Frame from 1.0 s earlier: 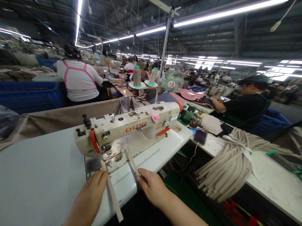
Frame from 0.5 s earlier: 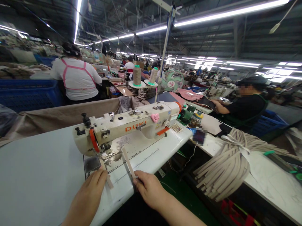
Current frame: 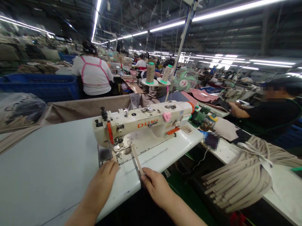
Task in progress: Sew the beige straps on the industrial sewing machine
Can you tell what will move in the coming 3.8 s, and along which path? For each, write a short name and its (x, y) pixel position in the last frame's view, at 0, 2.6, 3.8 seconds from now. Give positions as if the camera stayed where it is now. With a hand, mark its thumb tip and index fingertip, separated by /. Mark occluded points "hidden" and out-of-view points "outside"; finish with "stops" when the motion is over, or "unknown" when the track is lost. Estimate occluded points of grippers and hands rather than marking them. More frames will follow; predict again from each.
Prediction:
beige strap: (114, 156) hidden (58, 160)
beige strap: (140, 168) (117, 163) (107, 157)
small metal thread snips: hidden (124, 173) (94, 177)
right hand: (142, 176)/(141, 179) (121, 174)/(117, 165) (88, 172)/(89, 180)

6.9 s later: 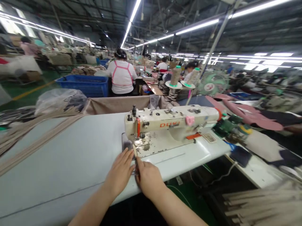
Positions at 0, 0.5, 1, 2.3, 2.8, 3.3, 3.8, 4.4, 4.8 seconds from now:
beige strap: (135, 154) (140, 173) (139, 166) (136, 151) (136, 152) (134, 149) (133, 144) (132, 141) (128, 128)
small metal thread snips: (135, 174) (148, 163) (150, 163) (151, 164) (150, 164) stops
left hand: (133, 164)/(134, 152) (137, 169)/(137, 152) (138, 170)/(137, 153) (138, 169)/(138, 153) (135, 166)/(137, 157) (135, 162)/(137, 153) (134, 156)/(136, 147) (132, 150)/(135, 145) (133, 137)/(137, 133)
right hand: (139, 172)/(138, 157) (147, 163)/(145, 154) (153, 163)/(150, 156) (153, 163)/(150, 156) (153, 163)/(149, 156) (153, 160)/(149, 154) stops

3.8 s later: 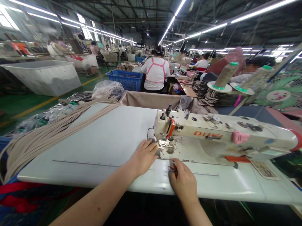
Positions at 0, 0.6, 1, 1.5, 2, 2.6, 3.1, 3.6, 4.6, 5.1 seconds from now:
beige strap: (158, 143) (156, 139) (155, 126) (153, 119) (144, 120) (142, 128) (142, 135) (134, 146) (154, 171) (156, 170)
left hand: (157, 156)/(160, 147) (155, 149)/(159, 145) (159, 136)/(163, 133) (157, 138)/(159, 137) (154, 141)/(155, 142) (157, 150)/(156, 150) (160, 158)/(157, 153) (158, 164)/(157, 158) (157, 164)/(157, 159) (159, 164)/(159, 162)
right hand: (176, 168)/(172, 160) (176, 169)/(173, 160) (176, 169)/(173, 161) (176, 169)/(173, 161) (176, 168)/(173, 161) (176, 169)/(173, 161) (174, 174)/(172, 165) (201, 182)/(194, 178) outside outside

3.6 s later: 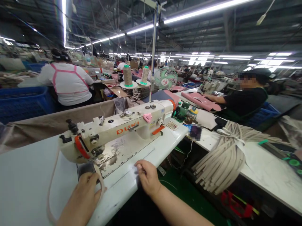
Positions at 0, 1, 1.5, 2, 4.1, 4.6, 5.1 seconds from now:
beige strap: (49, 198) (102, 194) (102, 192) (101, 186) (101, 188) (100, 179) (94, 168)
beige strap: hidden (209, 156) (206, 153) hidden (167, 159) (157, 154) (143, 158)
left hand: (102, 183)/(100, 178) (102, 184)/(102, 178) (102, 183)/(103, 180) (102, 182)/(105, 179) (87, 192)/(99, 177) (90, 188)/(102, 175) (98, 181)/(102, 176)
right hand: (139, 165)/(135, 166) (194, 157)/(197, 159) (193, 155)/(194, 158) unknown

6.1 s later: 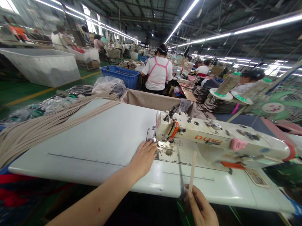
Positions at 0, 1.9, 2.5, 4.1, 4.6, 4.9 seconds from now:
beige strap: (157, 142) hidden (138, 119) (86, 124) (73, 126) (62, 127)
beige strap: (192, 179) (158, 162) (158, 150) (157, 151) (157, 146) (157, 147)
small metal thread snips: hidden (162, 169) (153, 162) hidden hidden hidden
right hand: (187, 193)/(185, 186) (160, 168)/(159, 159) (154, 161)/(151, 160) (158, 167)/(158, 155) (156, 163)/(158, 152) (157, 163)/(158, 152)

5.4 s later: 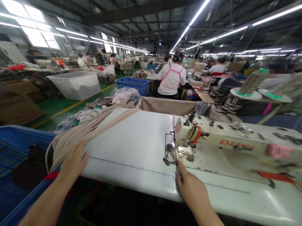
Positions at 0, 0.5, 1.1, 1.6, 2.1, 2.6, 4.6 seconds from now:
beige strap: (177, 156) (178, 160) (182, 183) (181, 170) (180, 165) (178, 156) (161, 124)
small metal thread snips: hidden (179, 177) (192, 181) stops
left hand: (88, 150)/(89, 143) (173, 170)/(177, 158) (182, 177)/(182, 159) (181, 178)/(182, 159) (182, 179)/(181, 158) (182, 177)/(179, 157) (173, 145)/(173, 145)
right hand: (180, 173)/(179, 160) (180, 175)/(180, 163) (196, 181)/(190, 171) (196, 183)/(190, 172) (195, 181)/(190, 171) stops

